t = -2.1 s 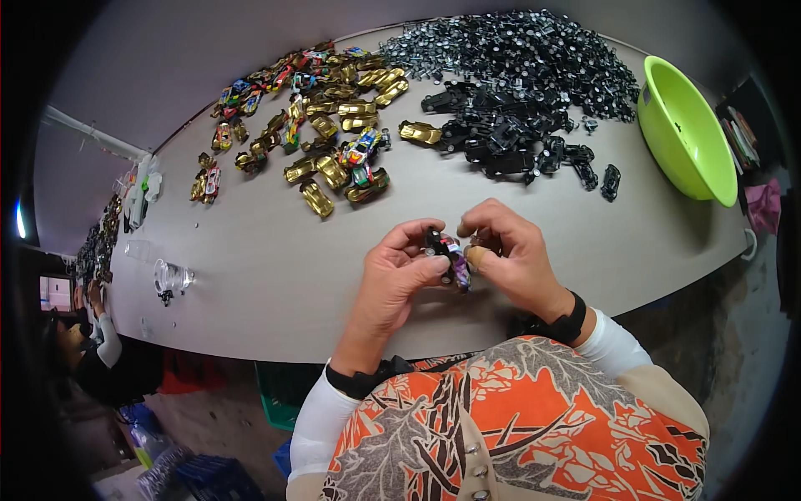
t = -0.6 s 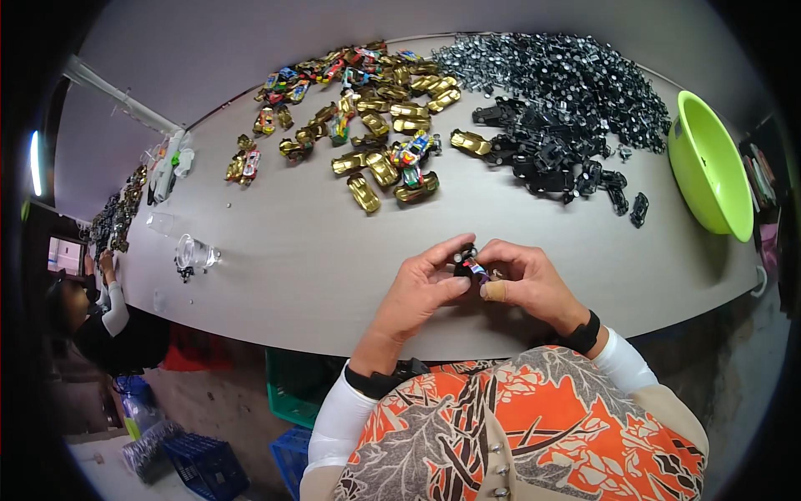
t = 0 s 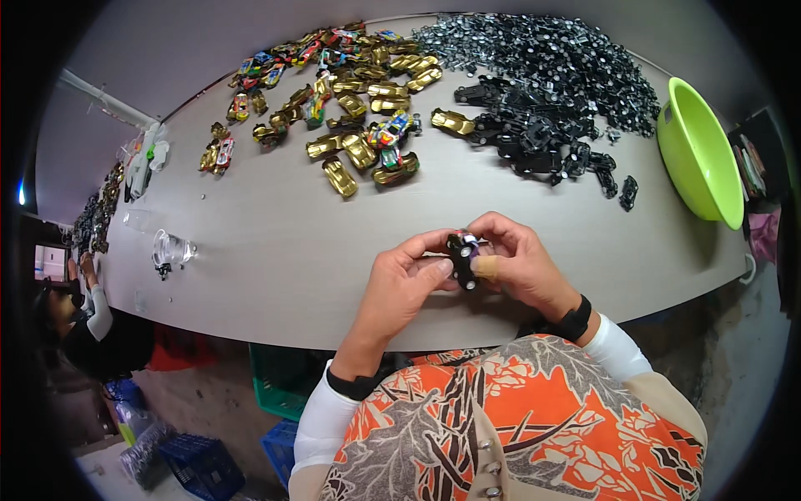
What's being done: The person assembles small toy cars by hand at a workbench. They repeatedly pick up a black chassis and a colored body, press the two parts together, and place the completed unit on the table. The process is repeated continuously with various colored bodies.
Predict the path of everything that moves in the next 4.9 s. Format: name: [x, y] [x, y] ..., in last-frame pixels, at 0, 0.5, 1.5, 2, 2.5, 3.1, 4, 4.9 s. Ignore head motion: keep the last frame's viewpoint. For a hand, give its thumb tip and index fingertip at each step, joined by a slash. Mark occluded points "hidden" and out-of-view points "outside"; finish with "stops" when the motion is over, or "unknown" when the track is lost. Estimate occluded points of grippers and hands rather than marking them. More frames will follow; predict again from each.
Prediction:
black toy car chassis: [461, 262] [457, 248] [439, 260] [444, 263] [453, 267] [452, 276] [452, 287] [448, 267]
red, blue and purple car body: [472, 247] [465, 241] [475, 251] [459, 260] [462, 266] [448, 267] [469, 275] [469, 285]
small metal hand tool: hidden hidden [494, 254] [483, 264] [483, 271] [485, 275] stops
left hand: [451, 264]/[454, 233] [461, 270]/[459, 231] [437, 272]/[438, 230] [447, 280]/[446, 238] [454, 288]/[455, 239] [446, 268]/[462, 245] [470, 308]/[467, 269] [440, 271]/[435, 254]
right hand: [477, 263]/[468, 242] [470, 263]/[467, 237] [476, 273]/[474, 233] [472, 279]/[462, 239] [472, 283]/[460, 252] [479, 251]/[474, 240] [494, 282]/[483, 282] [481, 289]/[472, 281]

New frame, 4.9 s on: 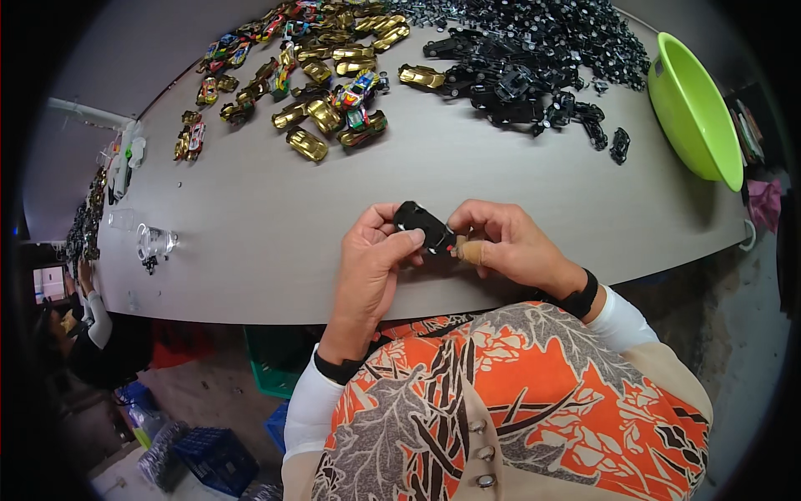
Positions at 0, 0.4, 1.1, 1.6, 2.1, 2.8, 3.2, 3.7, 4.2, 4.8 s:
black toy car chassis: [424, 228] [427, 246] [395, 283] hidden hidden hidden hidden hidden hidden hidden
red, blue and purple car body: [448, 245] [429, 256] [399, 272] hidden hidden hidden hidden hidden hidden hidden
black toy car chassis: [588, 113] [588, 113] [588, 113] [588, 113] [471, 205] [362, 212] [385, 206] [399, 222] [402, 217] [407, 221]
green multicolored car body: [357, 118] [357, 118] [357, 118] [357, 118] [357, 118] [370, 118] [405, 191] [410, 188] [425, 202] [419, 208]
black toy car chassis: [596, 134] [596, 134] [596, 134] [595, 136] [565, 139] stops
small metal hand tool: [463, 238] [464, 232] hidden hidden hidden hidden hidden hidden [451, 209] [450, 216]
left hand: [415, 232]/[410, 215] [430, 246]/[436, 232] [404, 288]/[406, 274] [269, 353]/[261, 335] [457, 208]/[457, 191] [354, 202]/[355, 184] [390, 196]/[385, 173] [389, 217]/[399, 183] [396, 219]/[390, 179] [405, 226]/[395, 186]
right hand: [461, 250]/[451, 241] [474, 237]/[472, 235] [429, 278]/[422, 274] [602, 142]/[606, 122] [498, 225]/[491, 193] [406, 147]/[405, 138] [429, 193]/[430, 181] [428, 214]/[422, 188] [434, 219]/[427, 181] [435, 226]/[429, 183]

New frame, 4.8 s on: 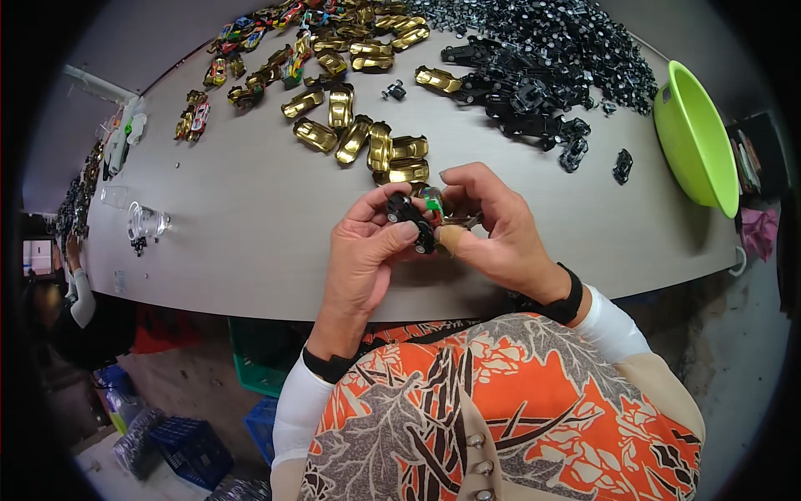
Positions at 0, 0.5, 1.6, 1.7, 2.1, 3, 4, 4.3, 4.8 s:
black toy car chassis: [411, 222] [426, 223] [422, 229] [423, 230] [428, 229] [432, 267] [423, 256] [409, 250] [427, 272]
green multicolored car body: [432, 208] [431, 211] [430, 223] [432, 226] [438, 222] [452, 255] hidden hidden [440, 258]
small metal hand tool: [461, 219] [460, 225] [459, 239] [460, 239] [463, 232] [470, 263] [464, 245] [450, 251] [456, 267]
left hand: [413, 226]/[405, 185] [426, 236]/[420, 192] [426, 244]/[422, 201] [428, 242]/[425, 204] [427, 241]/[433, 203] [447, 281]/[453, 266] [423, 260]/[416, 227] [420, 237]/[426, 229] [442, 283]/[443, 272]
right hand: [444, 229]/[442, 185] [443, 234]/[439, 186] [446, 246]/[431, 211] [444, 248]/[429, 216] [443, 239]/[441, 211] [474, 266]/[464, 259] [469, 244]/[460, 232] [456, 255]/[449, 247] [458, 268]/[449, 259]

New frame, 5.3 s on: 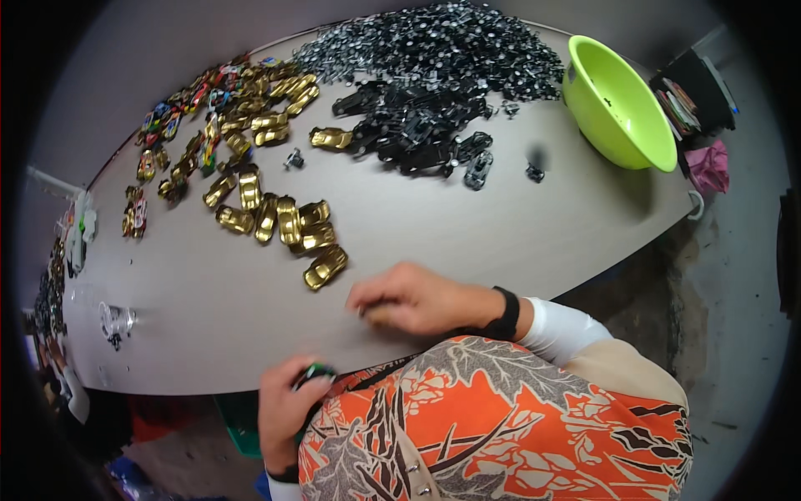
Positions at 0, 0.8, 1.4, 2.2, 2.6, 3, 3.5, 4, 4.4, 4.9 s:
black toy car chassis: [478, 170] [460, 221] [291, 321] [314, 301] [316, 295] [335, 295] [325, 295] [336, 299] [339, 298] [340, 312]
green and gold car body: [325, 267] [325, 267] [313, 275] [339, 300] [352, 282] [338, 283] [348, 283] [339, 292] [340, 294] [351, 302]
small metal hand tool: [365, 311] hidden hidden hidden hidden [367, 280] [367, 286] [367, 291] [372, 290] [377, 290]
left hand: [326, 385]/[323, 374] [342, 322]/[336, 295] [283, 317]/[281, 293] [328, 297]/[319, 274] [327, 305]/[322, 259] [342, 297]/[334, 264] [324, 297]/[317, 265] [348, 315]/[334, 268] [346, 305]/[342, 267] [363, 328]/[351, 296]
right hand: [379, 311]/[355, 303] [475, 237]/[468, 204] [344, 274]/[337, 274] [360, 299]/[355, 273] [365, 288]/[353, 263] [357, 295]/[342, 267] [359, 299]/[339, 260] [365, 307]/[337, 281] [357, 303]/[340, 284] [378, 292]/[372, 295]

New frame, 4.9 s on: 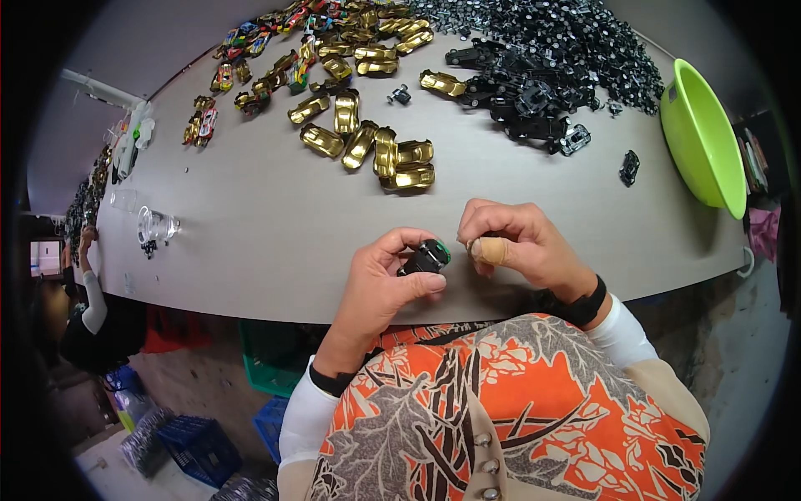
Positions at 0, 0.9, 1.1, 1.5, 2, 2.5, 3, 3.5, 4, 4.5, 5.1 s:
black toy car chassis: [423, 259] [434, 264] [422, 248] [426, 271] [422, 287] [305, 363] hidden hidden hidden hidden hidden
green and gold car body: [442, 250] [449, 247] [447, 266] hidden hidden hidden hidden hidden hidden hidden hidden
black toy car chassis: [573, 139] [573, 139] [573, 139] [573, 139] [573, 139] [575, 141] [513, 200] [362, 226] [377, 204] [412, 237] [410, 243]
yellow and gold car body: [386, 152] [386, 152] [386, 152] [386, 152] [386, 152] [386, 152] [386, 152] [385, 156] [393, 188] [430, 223] [425, 231]
small metal hand tool: [473, 244] [464, 261] [465, 259] [461, 253] [451, 271] hidden hidden hidden hidden hidden hidden
left hand: [443, 281]/[438, 245] [445, 272]/[439, 239] [418, 251]/[412, 224] [430, 274]/[437, 259] [431, 293]/[437, 280] [304, 368]/[301, 347] [431, 259]/[432, 225] [348, 215]/[369, 206] [390, 215]/[379, 189] [412, 233]/[416, 205] [419, 238]/[416, 214]
right hand: [474, 247]/[466, 248] [465, 260]/[461, 252] [470, 262]/[466, 259] [468, 261]/[466, 260] [447, 282]/[440, 277] [580, 158]/[576, 149] [524, 222]/[525, 201] [388, 139]/[389, 115] [403, 183]/[400, 167] [440, 233]/[430, 200] [442, 241]/[439, 216]

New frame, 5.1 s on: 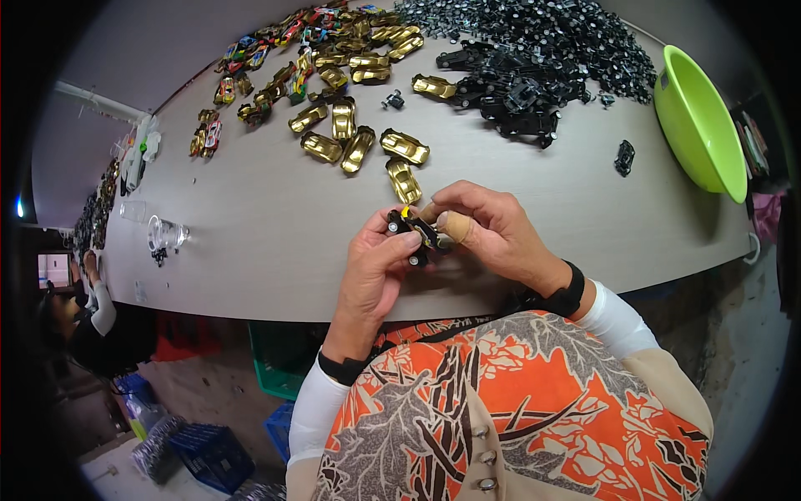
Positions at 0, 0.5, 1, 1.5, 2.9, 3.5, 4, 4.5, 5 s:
black toy car chassis: [405, 238] [399, 236] [407, 237] [410, 232] [421, 246] [425, 256] [421, 263] [429, 259] [435, 266]
yellow and gold car body: [421, 227] [422, 222] [427, 219] [447, 217] [428, 235] [434, 244] [440, 251] [452, 250] hidden
small metal hand tool: hidden [462, 227] [459, 227] [469, 220] [455, 240] [459, 238] [456, 258] [467, 259] [460, 268]
left hand: [415, 234]/[413, 212] [412, 234]/[405, 208] [419, 237]/[416, 207] [410, 236]/[411, 199] [430, 256]/[425, 213] [429, 263]/[432, 228] [441, 277]/[441, 260] [449, 274]/[452, 260] [450, 276]/[450, 269]
right hand: [437, 235]/[434, 212] [438, 251]/[438, 223] [441, 246]/[439, 209] [451, 235]/[445, 188] [444, 250]/[425, 227] [443, 251]/[444, 233] [463, 257]/[454, 251] [475, 262]/[472, 257] [462, 270]/[456, 261]

